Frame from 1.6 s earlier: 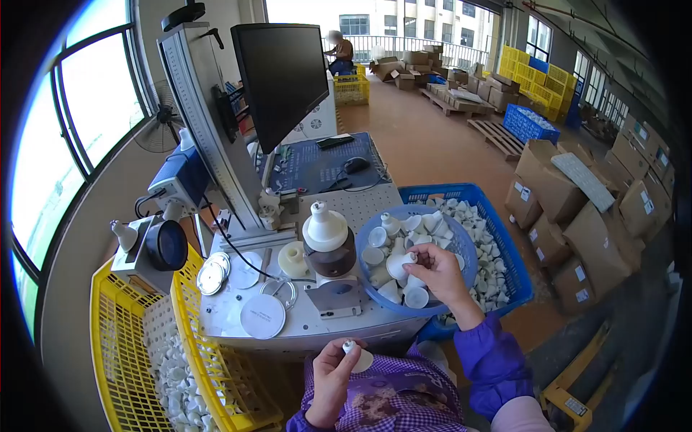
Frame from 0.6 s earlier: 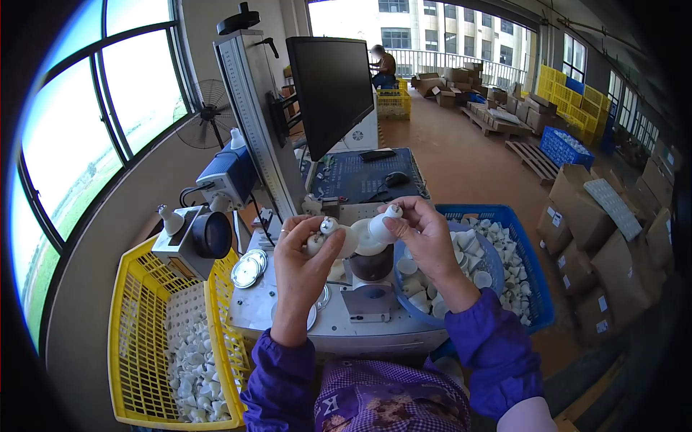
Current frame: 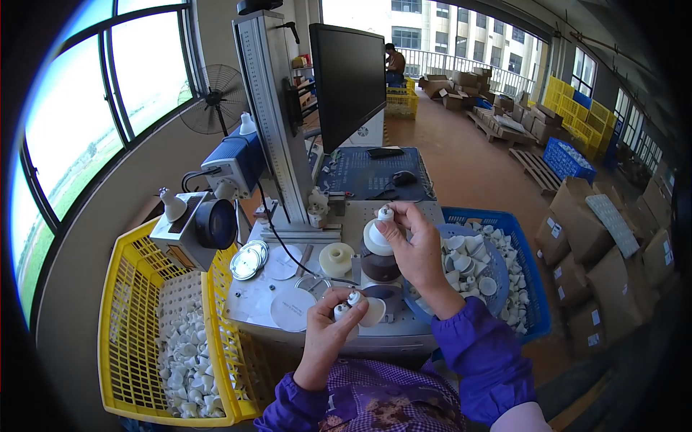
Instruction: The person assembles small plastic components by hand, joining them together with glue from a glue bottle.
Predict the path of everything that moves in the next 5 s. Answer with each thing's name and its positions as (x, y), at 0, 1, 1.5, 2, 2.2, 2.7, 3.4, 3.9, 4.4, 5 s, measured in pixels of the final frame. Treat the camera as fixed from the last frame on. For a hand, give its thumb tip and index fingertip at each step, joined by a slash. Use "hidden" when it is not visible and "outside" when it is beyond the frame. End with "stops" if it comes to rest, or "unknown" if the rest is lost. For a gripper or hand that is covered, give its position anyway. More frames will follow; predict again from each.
white plastic lamp cup: (345, 319) (358, 345) (366, 353) (373, 360) (376, 362) (371, 359) (378, 233) (251, 320) hidden hidden
white plastic lamp cup: (367, 308) (365, 339) (370, 344) (374, 350) (376, 352) (377, 351) (385, 222) (264, 295) hidden hidden
white plastic lamp cup: (382, 228) (383, 229) (383, 229) (383, 229) (383, 229) (383, 229) (404, 233) (270, 281) hidden hidden
white plastic lamp cup: hidden hidden hidden hidden (447, 291) (453, 280) (443, 254) (383, 229) stops
left hand: (364, 304)/(363, 299) (374, 332)/(373, 328) (397, 347)/(398, 345) unknown
right hand: (378, 223)/(386, 210) (459, 255)/(458, 243) (447, 319)/(433, 319) unknown

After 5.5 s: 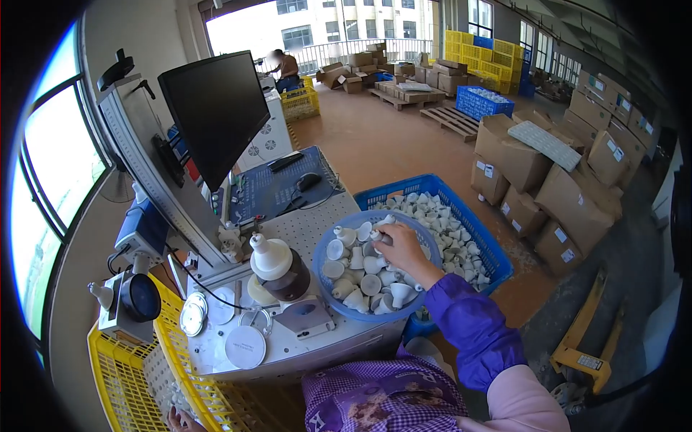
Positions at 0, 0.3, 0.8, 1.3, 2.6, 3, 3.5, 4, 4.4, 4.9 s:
white plastic lamp cup: (267, 253) (267, 253) (267, 253) (242, 257) (261, 320) (260, 317) (249, 377) (249, 364) (248, 354) (248, 341)
white plastic lamp cup: (382, 240) (378, 230) (374, 231) (328, 236) (268, 253) stops
left hand: (223, 336)/(210, 331) (384, 258)/(371, 250) (305, 338)/(296, 328) (250, 251)/(245, 242) (257, 314)/(253, 303) (262, 305)/(257, 301) (248, 363)/(244, 369) unknown
right hand: (374, 244)/(377, 232) (375, 233)/(381, 221) (372, 232)/(378, 220) (326, 234)/(326, 223) (266, 252)/(250, 247) (265, 250)/(251, 246) (378, 206)/(376, 200) unknown

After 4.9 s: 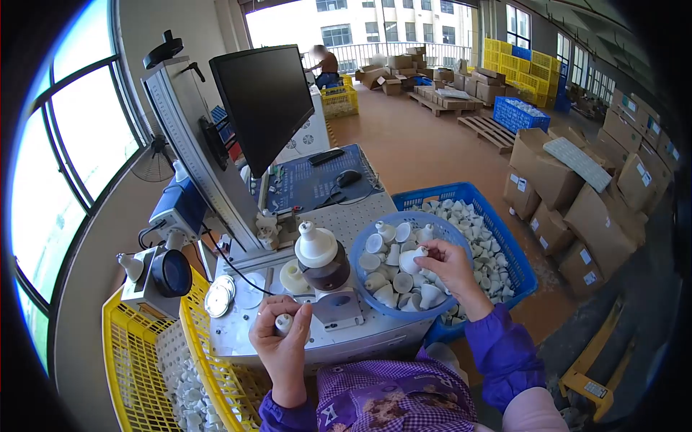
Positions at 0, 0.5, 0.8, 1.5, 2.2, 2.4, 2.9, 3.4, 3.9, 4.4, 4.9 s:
white plastic lamp cup: (284, 325) (299, 244) (263, 260) (264, 329) hidden hidden hidden hidden hidden hidden hidden
white plastic lamp cup: (313, 240) (316, 234) (286, 246) (287, 313) hidden hidden hidden hidden hidden hidden hidden
white plastic lamp cup: (412, 259) (392, 237) (326, 228) (315, 240) (313, 241) (313, 241) (313, 241) (313, 241) (285, 250) (288, 303) (304, 314)
white plastic lamp cup: hidden hidden hidden hidden hidden hidden (439, 265) (420, 280) (334, 231) (312, 242) (312, 242)
left hand: (309, 307)/(300, 313) (315, 235)/(295, 220) (286, 247)/(273, 237) (284, 312)/(275, 302) (187, 377)/(183, 376) (182, 391)/(174, 397) (214, 374)/(205, 369) (308, 325)/(299, 312) (289, 248)/(281, 237) (276, 301)/(273, 289) (295, 312)/(292, 299)
right hand: (419, 261)/(419, 249) (391, 237)/(390, 225) (326, 229)/(325, 214) (304, 241)/(311, 224) (451, 265)/(440, 255) (453, 264)/(441, 258) (437, 276)/(434, 258) (416, 281)/(414, 268) (330, 237)/(336, 219) (303, 241)/(312, 223) (302, 242)/(311, 226)

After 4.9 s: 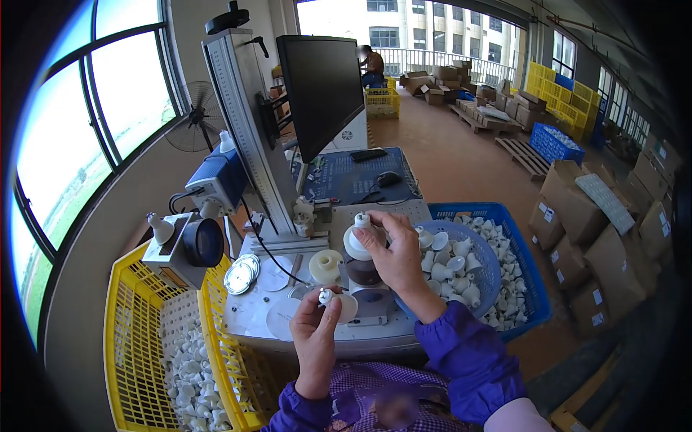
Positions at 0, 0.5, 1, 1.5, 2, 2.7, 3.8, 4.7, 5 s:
white plastic lamp cup: (338, 305) (355, 324) (379, 341) (384, 350) (341, 266) (296, 291) (334, 349) (350, 356) (352, 304)
white plastic lamp cup: (362, 234) (364, 232) (364, 232) (364, 232) (364, 232) (316, 277) (357, 338) (375, 346) (381, 293)
white plastic lamp cup: hidden (424, 235) (429, 233) (419, 258) (426, 261) (361, 234) stops
left hand: (336, 301)/(335, 288) (355, 319)/(355, 309) (375, 339)/(374, 328) (381, 347)/(381, 336) (357, 259)/(343, 243) (315, 277)/(304, 266) (358, 339)/(352, 329) (375, 347)/(369, 336) (381, 295)/(371, 279)
right hand: (356, 233)/(365, 218) (420, 235)/(425, 222) (423, 233)/(427, 226) (420, 253)/(419, 244) (422, 260)/(429, 249) (354, 232)/(364, 217) (435, 259)/(438, 254) (433, 270)/(437, 261) (439, 257)/(440, 250)

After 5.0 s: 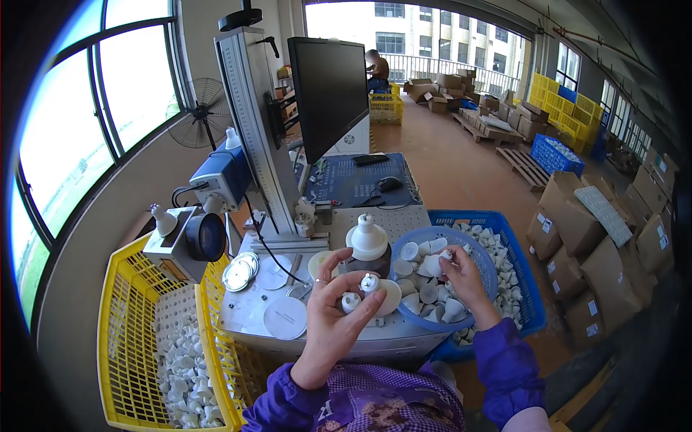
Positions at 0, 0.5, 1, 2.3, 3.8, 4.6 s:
white plastic lamp cup: (353, 303) (339, 241) (295, 324) (325, 367) hidden hidden
white plastic lamp cup: (382, 293) (357, 230) (322, 306) (343, 354) hidden hidden
white plastic lamp cup: (367, 233) (373, 241) (320, 290) (348, 341) hidden hidden
white plastic lamp cup: (435, 264) (398, 225) (364, 233) (366, 234) (366, 234) (321, 257)
white plastic lamp cup: hidden hidden hidden (459, 253) (440, 295) (368, 232)
left hand: (382, 294)/(372, 278) (369, 237)/(361, 229) (316, 309)/(314, 295) (341, 353)/(341, 346) (340, 291)/(333, 276) (328, 252)/(321, 242)
right hand: (438, 261)/(439, 254) (400, 224)/(402, 213) (358, 231)/(367, 216) (460, 256)/(466, 246) (444, 294)/(444, 283) (368, 227)/(373, 215)

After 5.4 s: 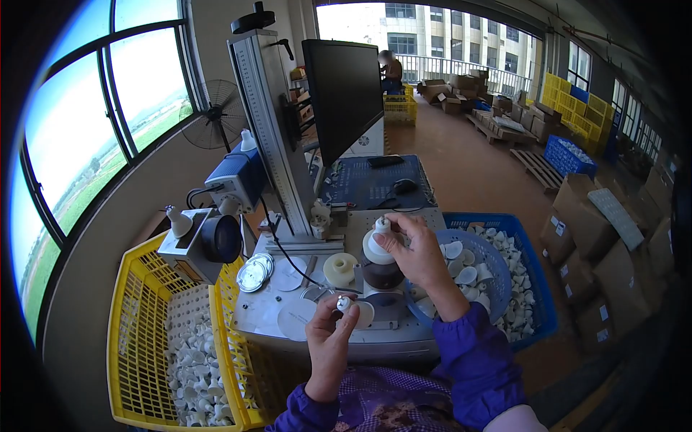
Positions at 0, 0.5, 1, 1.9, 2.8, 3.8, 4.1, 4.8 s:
white plastic lamp cup: (355, 311) (368, 338) (385, 355) (385, 360) (369, 234) (339, 322) (351, 326) (368, 354)
white plastic lamp cup: (381, 239) (380, 237) (380, 237) (380, 237) (386, 237) (371, 316) (382, 321) (391, 351)
white plastic lamp cup: hidden hidden hidden (450, 281) (432, 234) (380, 238) stops
left hand: (355, 309)/(352, 297) (369, 334)/(368, 325) (386, 350)/(385, 343) (386, 356)/(385, 349) (388, 233)/(370, 216) (364, 311)/(359, 303) (379, 318)/(374, 309) (389, 345)/(386, 338)
right hand: (375, 236)/(384, 218) (458, 240)/(461, 230) (468, 285)/(471, 274) (451, 281)/(456, 271) (436, 232)/(436, 221) (379, 235)/(383, 218) (380, 234)/(383, 218) (458, 259)/(464, 246)

